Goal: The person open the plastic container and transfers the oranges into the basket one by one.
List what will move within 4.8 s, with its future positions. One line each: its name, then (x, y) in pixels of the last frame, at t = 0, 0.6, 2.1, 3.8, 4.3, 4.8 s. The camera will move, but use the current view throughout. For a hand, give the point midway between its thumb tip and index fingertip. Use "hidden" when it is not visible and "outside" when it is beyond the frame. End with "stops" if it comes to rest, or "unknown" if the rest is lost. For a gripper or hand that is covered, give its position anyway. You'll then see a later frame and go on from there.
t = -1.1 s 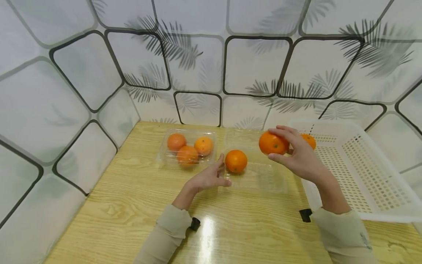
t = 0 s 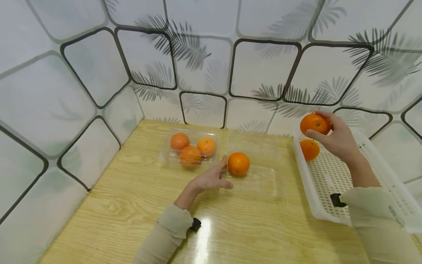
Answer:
orange: (315, 125) (332, 125) (330, 149) (328, 152) stops
right hand: (310, 121) (332, 119) (333, 142) (340, 146) (344, 141) (344, 135)

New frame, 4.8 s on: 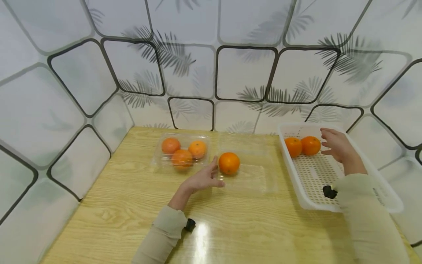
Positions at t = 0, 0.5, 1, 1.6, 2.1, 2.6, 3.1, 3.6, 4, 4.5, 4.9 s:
right hand: (322, 129) (310, 128) (291, 127) (267, 137) (254, 149) (245, 156) (233, 164) (227, 167) stops

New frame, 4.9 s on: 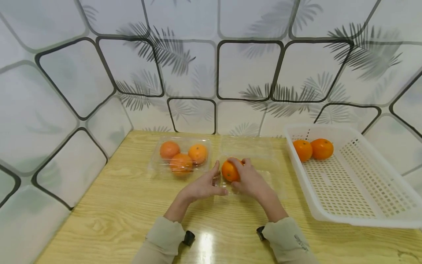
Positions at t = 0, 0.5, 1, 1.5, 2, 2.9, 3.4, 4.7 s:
orange: (232, 170) (235, 169) (235, 171) (246, 158) (301, 133) (335, 115) (333, 126) (314, 159)
right hand: (229, 171) (233, 165) (231, 169) (243, 156) (300, 131) (335, 110) (332, 119) (311, 156)

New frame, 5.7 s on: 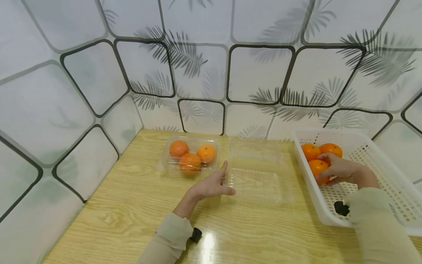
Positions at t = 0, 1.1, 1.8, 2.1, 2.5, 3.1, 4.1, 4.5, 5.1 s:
right hand: (316, 167) (316, 169) (317, 169) (317, 169) (319, 168) (325, 165) (318, 148) (297, 157) (262, 172)

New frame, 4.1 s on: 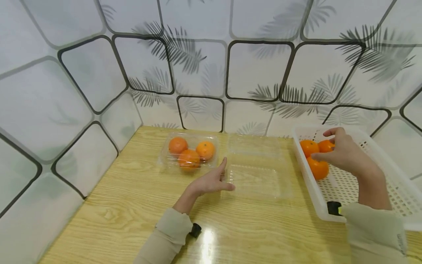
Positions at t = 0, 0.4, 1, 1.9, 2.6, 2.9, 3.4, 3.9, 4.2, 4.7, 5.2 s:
left hand: (230, 171) (230, 171) (233, 172) (224, 163) (176, 149) (172, 152) (172, 155) (171, 158) (172, 159) (167, 158) (166, 160)
right hand: (317, 145) (295, 153) (261, 168) (247, 168) (207, 162) (204, 160) (203, 162) (204, 167) (204, 168) (203, 169) (204, 172)

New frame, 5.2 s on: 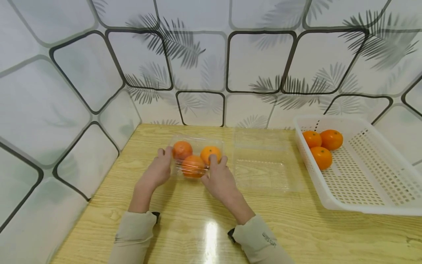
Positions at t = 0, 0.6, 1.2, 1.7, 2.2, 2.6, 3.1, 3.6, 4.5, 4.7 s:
clear plastic clamshell container with three oranges: (195, 157) (195, 158) (196, 159) (196, 160) (197, 160) (196, 160) (196, 161) (194, 164) (195, 165) (195, 167)
left hand: (169, 158) (169, 161) (170, 162) (171, 162) (171, 161) (169, 157) (170, 160) (168, 163) (167, 168) (167, 169)
right hand: (209, 168) (208, 163) (210, 166) (211, 168) (212, 165) (213, 166) (210, 166) (213, 154) (225, 145) (225, 145)

